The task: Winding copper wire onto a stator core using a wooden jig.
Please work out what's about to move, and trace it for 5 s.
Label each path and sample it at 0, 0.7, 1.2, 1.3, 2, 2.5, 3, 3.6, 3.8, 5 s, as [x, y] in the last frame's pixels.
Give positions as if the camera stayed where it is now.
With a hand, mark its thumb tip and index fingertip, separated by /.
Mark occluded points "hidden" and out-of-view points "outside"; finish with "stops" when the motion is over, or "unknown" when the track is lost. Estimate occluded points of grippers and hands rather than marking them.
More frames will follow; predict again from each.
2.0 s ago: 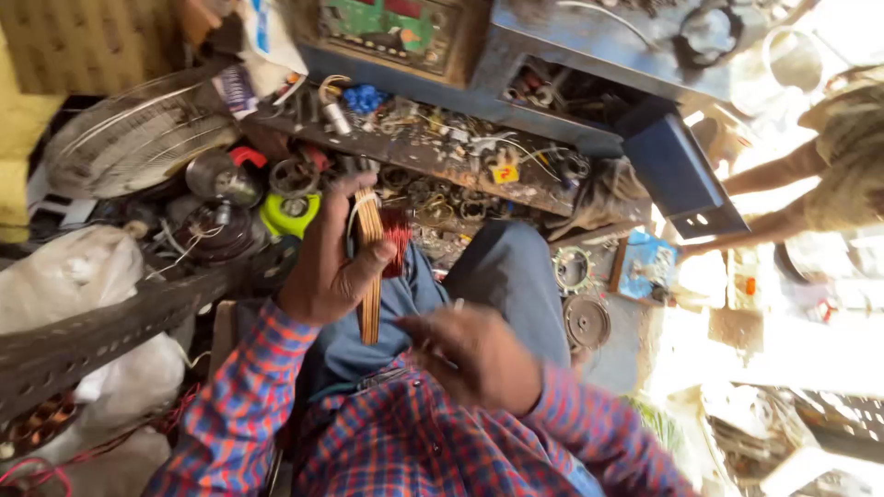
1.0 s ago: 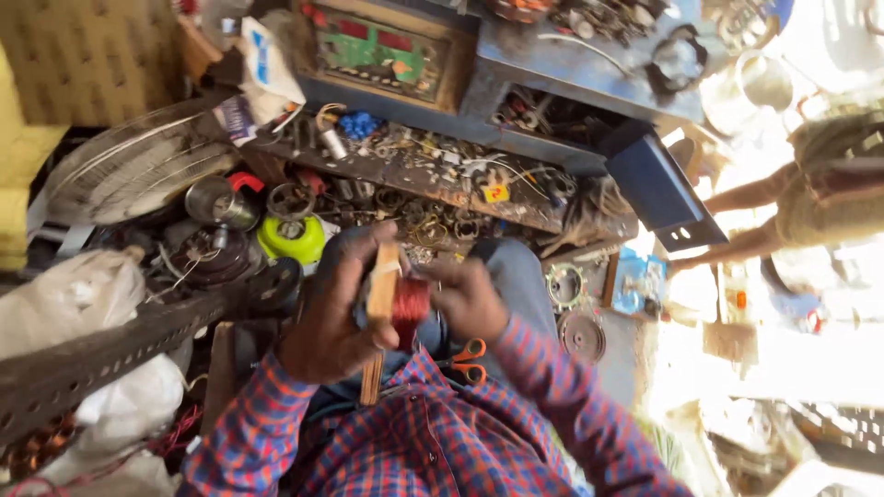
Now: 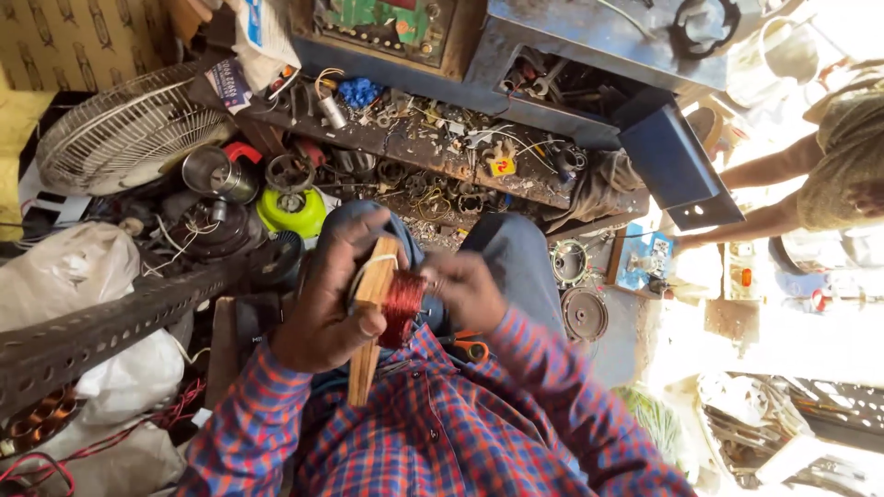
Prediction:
wooden jig with copper wire coil: [383, 304] [381, 292] [395, 299] [393, 307] [357, 265] [369, 289] [382, 292] [375, 282] [347, 235] [337, 253]
left hand: [377, 325]/[383, 216] [385, 323]/[363, 191] [403, 323]/[378, 219] [391, 340]/[377, 217] [347, 283]/[325, 160] [362, 322]/[351, 187] [378, 308]/[365, 196] [373, 310]/[351, 182] [359, 241]/[302, 132] [323, 274]/[291, 145]
right hand: [420, 278]/[410, 283] [413, 272]/[412, 268] [420, 256]/[428, 251] [417, 270]/[418, 275] [401, 313]/[388, 297] [411, 262]/[403, 254] [416, 236]/[414, 232] [427, 247]/[423, 246] [391, 364]/[376, 323] [392, 346]/[382, 302]

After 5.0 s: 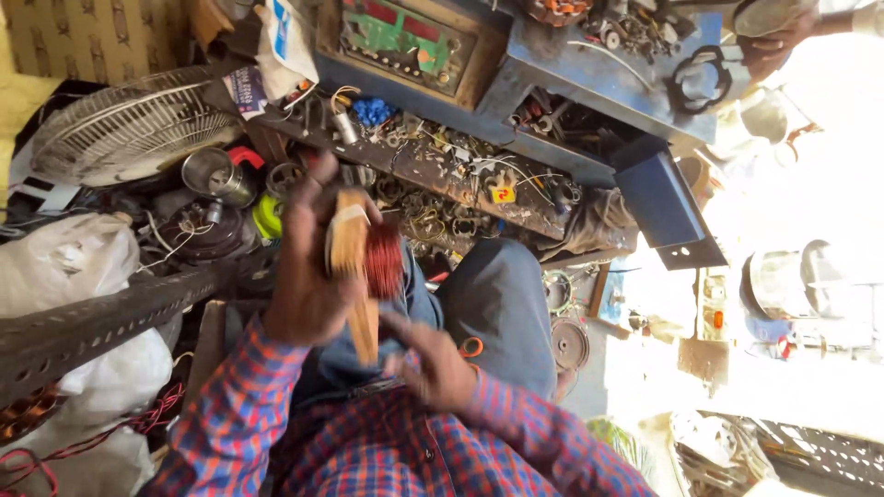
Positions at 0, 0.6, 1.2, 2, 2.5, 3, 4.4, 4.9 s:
wooden jig with copper wire coil: [362, 262] [351, 244] [371, 249] [380, 267] [372, 244] [365, 227] [400, 281] [397, 277]
left hand: [353, 280]/[326, 158] [348, 253]/[311, 137] [375, 281]/[330, 149] [392, 294]/[365, 193] [379, 278]/[343, 152] [379, 252]/[329, 131] [400, 314]/[381, 183] [407, 300]/[374, 188]
right hand: [392, 360]/[386, 316] [391, 331]/[382, 311] [404, 350]/[379, 326] [425, 305]/[422, 290] [395, 401]/[387, 390] [386, 369]/[376, 347] [436, 222]/[437, 212] [430, 234]/[431, 223]

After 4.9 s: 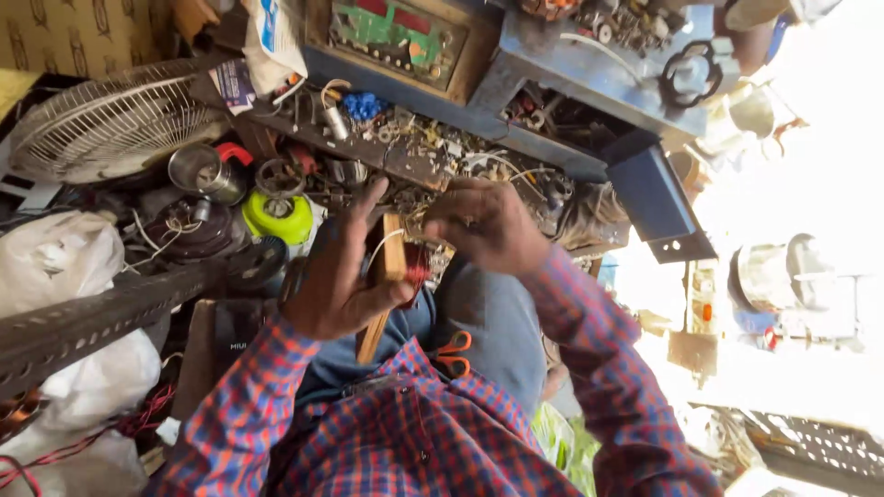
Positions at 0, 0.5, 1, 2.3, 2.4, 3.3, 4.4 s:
wooden jig with copper wire coil: [396, 272] [378, 237] [370, 224] [400, 280] [407, 282] [352, 212] [377, 233]
left hand: [407, 295]/[373, 183] [374, 249]/[357, 144] [388, 226]/[338, 120] [407, 298]/[393, 182] [408, 316]/[399, 181] [352, 227]/[293, 84] [374, 260]/[343, 111]
right hand: [428, 228]/[429, 218] [415, 287]/[415, 280] [403, 356]/[394, 349] [432, 226]/[441, 216] [426, 224]/[432, 220] [398, 341]/[371, 327] [393, 311]/[390, 313]

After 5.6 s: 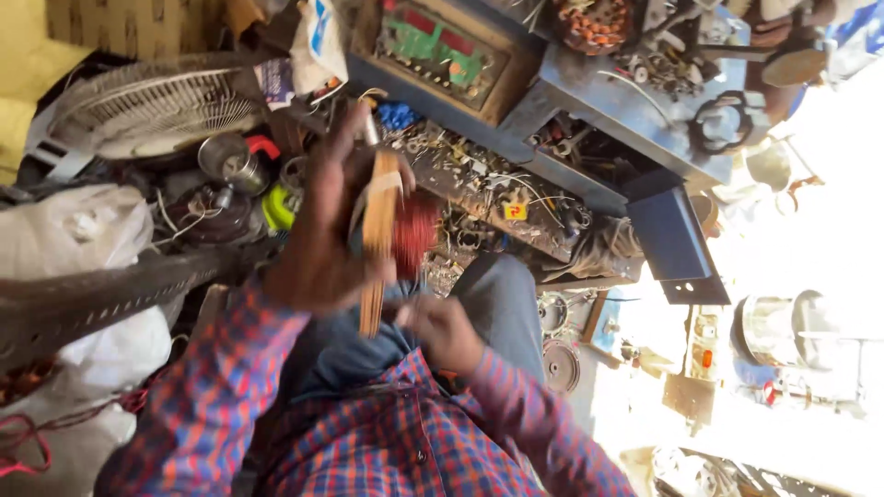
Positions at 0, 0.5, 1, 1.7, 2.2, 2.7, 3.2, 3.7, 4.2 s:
wooden jig with copper wire coil: [389, 232] [419, 259] [435, 278] [411, 240] [429, 273] [449, 261] [451, 286] [396, 214] [445, 215]
left hand: [385, 274]/[362, 110] [409, 299]/[405, 149] [431, 327]/[421, 170] [410, 280]/[389, 122] [426, 326]/[413, 177] [447, 306]/[442, 168] [441, 309]/[443, 140] [330, 174]/[379, 59] [455, 238]/[421, 100]
right hand: [400, 321]/[395, 315] [434, 276]/[429, 265] [472, 246]/[455, 223] [404, 335]/[399, 331] [449, 229]/[442, 228] [474, 245]/[473, 231] [460, 248]/[455, 258] [450, 328]/[432, 303] [448, 389]/[420, 358]

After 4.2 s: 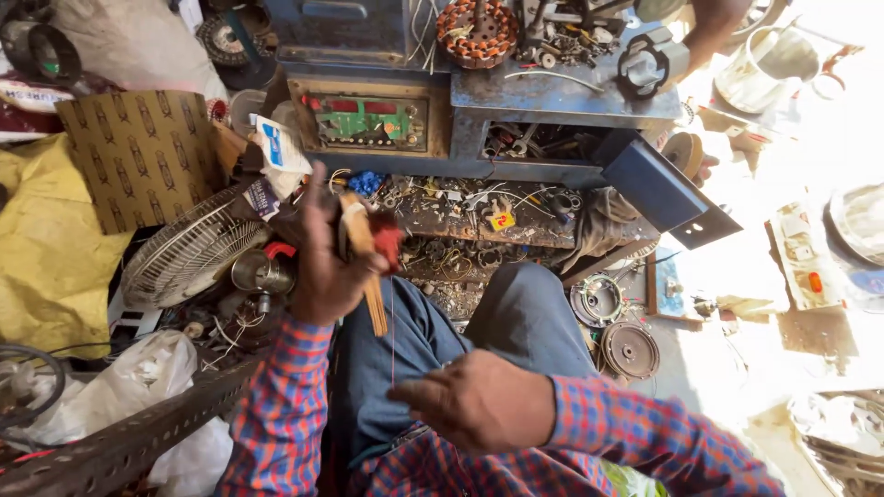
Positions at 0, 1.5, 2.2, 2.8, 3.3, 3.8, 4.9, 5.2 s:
wooden jig with copper wire coil: [369, 251] [410, 317] [385, 301] [383, 299] [407, 315] [404, 311] [408, 308] [357, 292]
left hand: [375, 268]/[318, 166] [411, 363]/[382, 230] [382, 385]/[345, 203] [375, 363]/[336, 200] [404, 377]/[378, 218] [422, 374]/[363, 228] [417, 361]/[378, 220] [362, 313]/[304, 183]
right hand: [437, 406]/[400, 386] [442, 274]/[440, 248] [435, 300]/[425, 288] [430, 312]/[418, 310] [437, 246]/[434, 255] [430, 261]/[429, 250] [436, 279]/[427, 272] [411, 361]/[408, 354]

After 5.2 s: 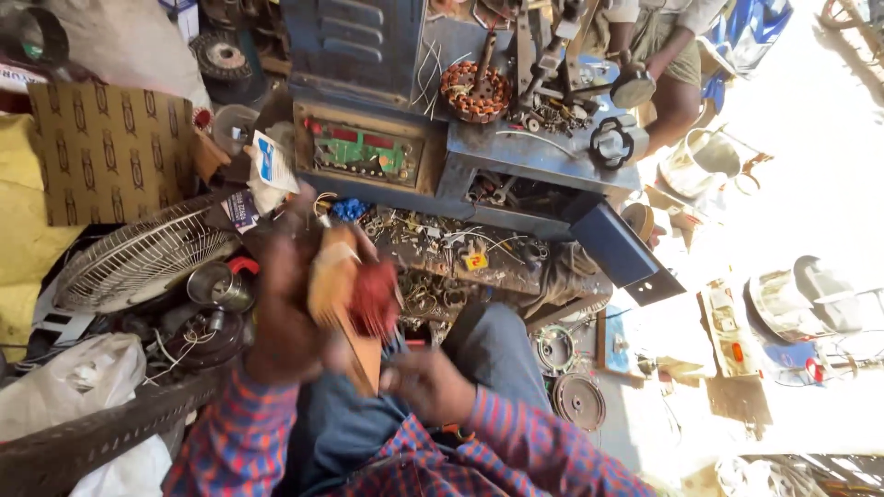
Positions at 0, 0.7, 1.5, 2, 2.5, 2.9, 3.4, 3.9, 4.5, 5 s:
wooden jig with copper wire coil: [354, 301] [336, 259] [391, 322] [394, 314] [357, 297] [400, 351] [373, 301] [384, 285] [371, 294] [368, 285]
left hand: [364, 318]/[309, 193] [356, 310]/[273, 167] [395, 381]/[373, 241] [392, 372]/[370, 231] [374, 305]/[298, 185] [390, 398]/[381, 256] [378, 335]/[346, 204] [391, 342]/[350, 197] [382, 337]/[333, 203] [377, 327]/[327, 200]
right hand: [384, 382]/[381, 375] [379, 442]/[371, 427] [434, 318]/[414, 312] [415, 369]/[411, 356] [391, 386]/[386, 383] [416, 311]/[416, 313] [411, 335]/[404, 323] [417, 389]/[412, 388] [403, 339]/[394, 329] [397, 394]/[385, 379]

